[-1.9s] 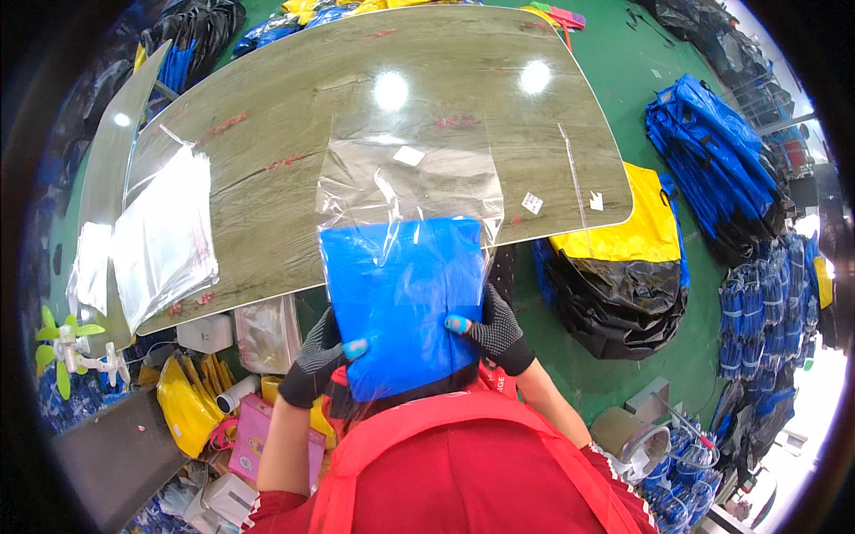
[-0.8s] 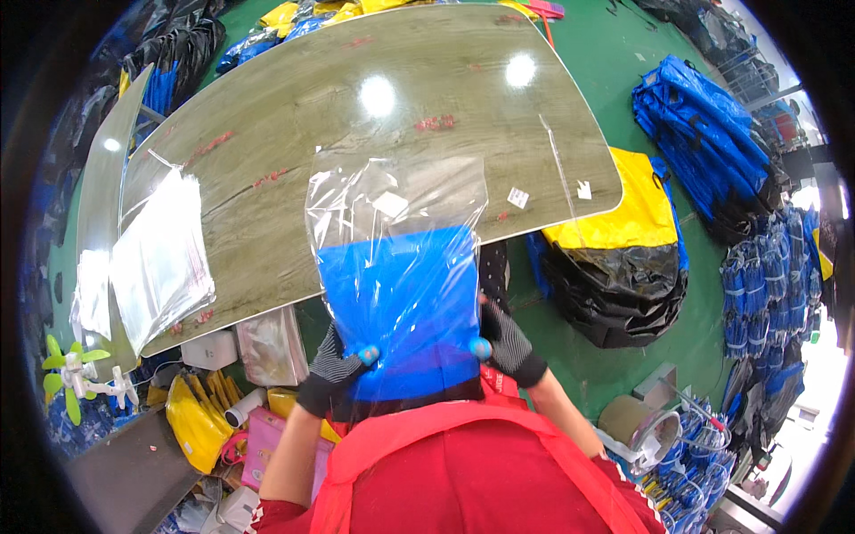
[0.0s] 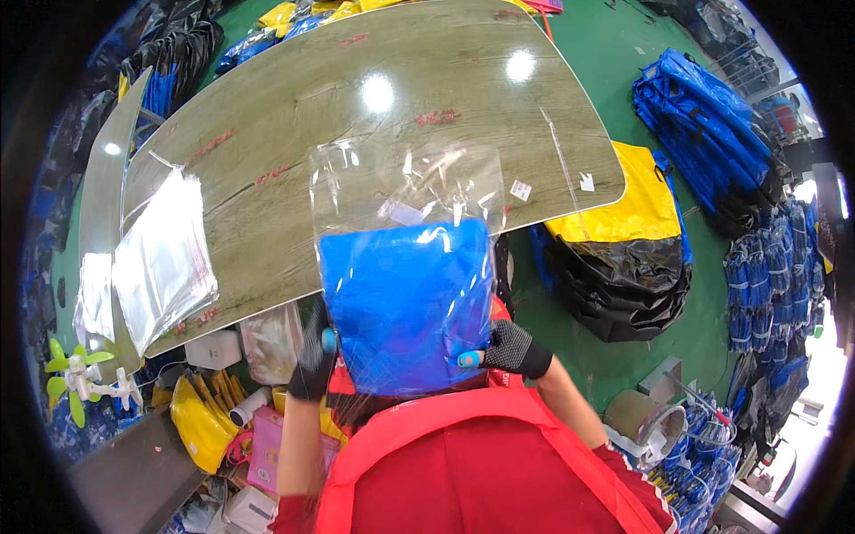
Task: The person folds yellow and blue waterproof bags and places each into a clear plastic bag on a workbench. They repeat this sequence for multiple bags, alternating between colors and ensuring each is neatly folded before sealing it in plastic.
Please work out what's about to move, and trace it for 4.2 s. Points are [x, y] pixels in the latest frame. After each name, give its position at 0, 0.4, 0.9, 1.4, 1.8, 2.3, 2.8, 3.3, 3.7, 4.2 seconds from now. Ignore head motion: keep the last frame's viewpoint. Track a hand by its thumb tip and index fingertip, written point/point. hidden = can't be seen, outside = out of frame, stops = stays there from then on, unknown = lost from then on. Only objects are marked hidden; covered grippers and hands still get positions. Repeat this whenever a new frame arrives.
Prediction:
folded blue and black waterproof bag: [407, 307] [410, 310] [407, 313] [441, 276] [414, 277] [421, 282] [411, 276] [429, 300] [415, 288] [410, 273]
clear plastic bag with white label: [407, 267] [411, 286] [403, 306] [441, 264] [414, 269] [421, 270] [412, 211] [447, 253] [409, 248] [404, 241]
left hand: [366, 360]/[360, 312] [365, 330]/[355, 288] [377, 344]/[372, 307] [353, 249]/[332, 195] [345, 218]/[341, 193] [341, 190]/[341, 180] [319, 78]/[331, 80] [380, 240]/[378, 193] [348, 200]/[356, 192] [322, 149]/[345, 150]
right hand: [463, 362]/[456, 336] [457, 342]/[454, 293] [458, 337]/[463, 295] [519, 164]/[494, 157] [482, 202]/[479, 187] [502, 166]/[501, 168] [516, 56]/[501, 59] [410, 113]/[386, 110] [458, 192]/[455, 174] [379, 145]/[366, 133]

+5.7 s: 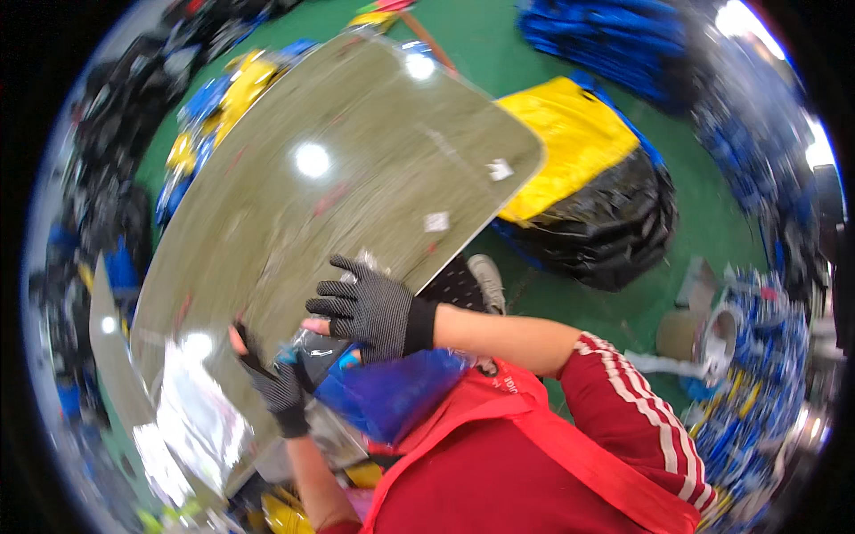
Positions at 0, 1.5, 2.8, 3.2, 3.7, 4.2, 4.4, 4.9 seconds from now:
yellow and black waterproof bag: [588, 180] [416, 188] [336, 289] [330, 277] [325, 292] [327, 284] [336, 268] [353, 254]
left hand: [270, 362]/[246, 343] [188, 256]/[180, 232] [243, 394]/[235, 395] [378, 265]/[364, 232] [321, 239]/[341, 230] [375, 266]/[348, 225] [394, 269]/[369, 223] [458, 258]/[443, 208]
right hand: [358, 345]/[316, 307] [513, 411]/[495, 406] [534, 106]/[534, 91] [531, 205]/[530, 178] [415, 256]/[377, 218] [381, 206]/[380, 192] [385, 106]/[393, 102] [316, 66]/[340, 65]

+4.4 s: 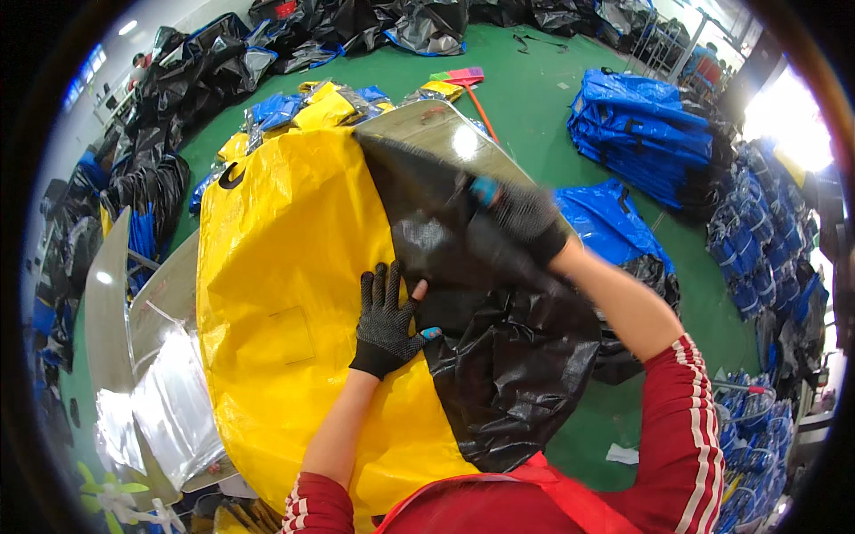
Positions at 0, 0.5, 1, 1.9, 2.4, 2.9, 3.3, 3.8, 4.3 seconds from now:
yellow and black waterproof bag: [374, 314] [381, 307] [375, 292] [415, 313] [400, 302] [370, 297] [372, 311] [391, 344] [393, 334]
left hand: [435, 328]/[426, 281] [498, 329]/[494, 284] [514, 344]/[510, 298] [479, 270]/[464, 231] [269, 226]/[236, 231] [194, 281]/[195, 276] [333, 283]/[318, 250] [263, 268]/[257, 250] [292, 308]/[279, 279]
right hand: [480, 185]/[482, 183] [424, 127]/[438, 133] [419, 154]/[418, 131] [489, 189]/[480, 161] [511, 192]/[498, 174] [463, 203]/[465, 182] [423, 171]/[422, 142] [460, 258]/[450, 254] [454, 251]/[432, 218]

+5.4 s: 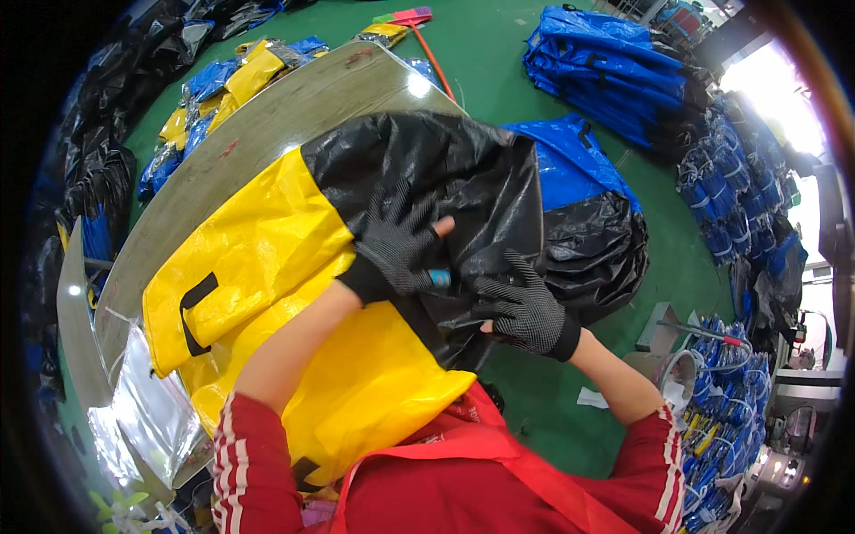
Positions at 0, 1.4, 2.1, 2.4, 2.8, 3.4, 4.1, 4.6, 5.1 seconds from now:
yellow and black waterproof bag: [354, 280] [315, 287] [329, 284] [338, 290] [326, 301] [338, 295] [341, 287] [281, 332] [308, 335]
left hand: [428, 265]/[431, 214] [209, 415]/[183, 411] [364, 303]/[374, 263] [388, 327]/[404, 286] [223, 424]/[202, 397] [214, 377]/[178, 362] [429, 291]/[410, 225] [429, 310]/[426, 263] [320, 310]/[302, 278]
right hand: [494, 326]/[477, 304] [411, 225]/[419, 205] [412, 281]/[407, 251] [356, 206]/[372, 196] [379, 187]/[395, 179] [389, 197]/[408, 189] [496, 175]/[499, 155] [349, 284]/[328, 230] [324, 302]/[326, 244]

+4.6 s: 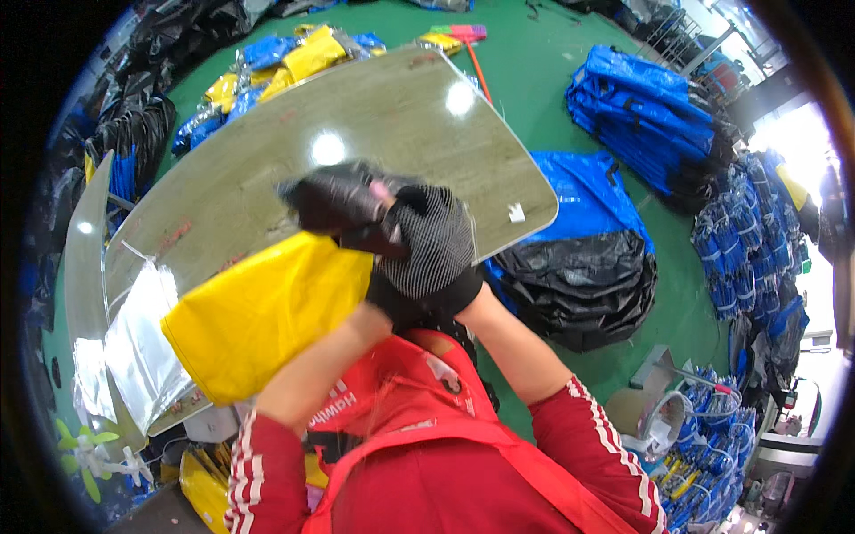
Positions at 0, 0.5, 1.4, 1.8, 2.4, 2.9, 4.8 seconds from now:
yellow and black waterproof bag: [314, 287] [331, 302] [294, 300] [374, 227] [384, 234] [392, 229] [401, 304]
left hand: [456, 295]/[459, 253] [347, 282]/[336, 248] [214, 365]/[220, 348] [415, 189]/[388, 178] [396, 213]/[371, 180] [416, 259]/[398, 201] [169, 321]/[166, 321]
right hand: [391, 254]/[387, 198] [356, 271]/[369, 219] [306, 315]/[285, 294] [346, 309]/[338, 293] [362, 329]/[362, 299] [435, 207]/[434, 183] [447, 319]/[439, 292]

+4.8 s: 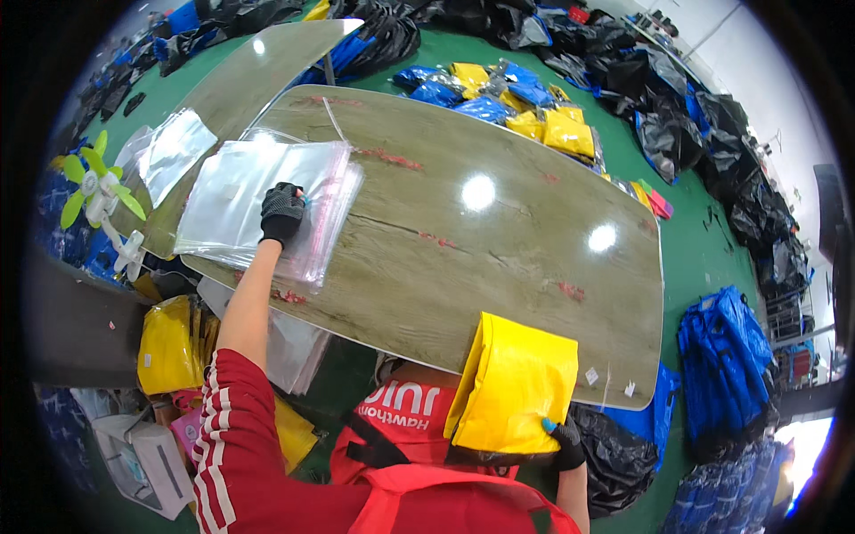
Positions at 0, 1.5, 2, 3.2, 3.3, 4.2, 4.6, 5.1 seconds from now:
yellow and black waterproof bag: [514, 384] [460, 402] [445, 405] [455, 412] [462, 412] [481, 425] [483, 428] [465, 405]
clear plastic bag with white label: [265, 207] [474, 281] [479, 284] [517, 314] [517, 319] [542, 341] [521, 339] [491, 349]
left hand: [303, 202]/[300, 199] [436, 368]/[457, 346] [400, 338]/[392, 312] [428, 349]/[430, 330] [431, 359]/[434, 340] [429, 377]/[433, 361] [413, 384]/[418, 368] [416, 446]/[414, 418]
right hand: [543, 422]/[543, 397] [533, 344]/[524, 340] [516, 398]/[510, 389] [509, 408]/[504, 388] [514, 412]/[512, 390] [511, 449]/[502, 432] [525, 439]/[521, 423] [471, 475]/[479, 452]

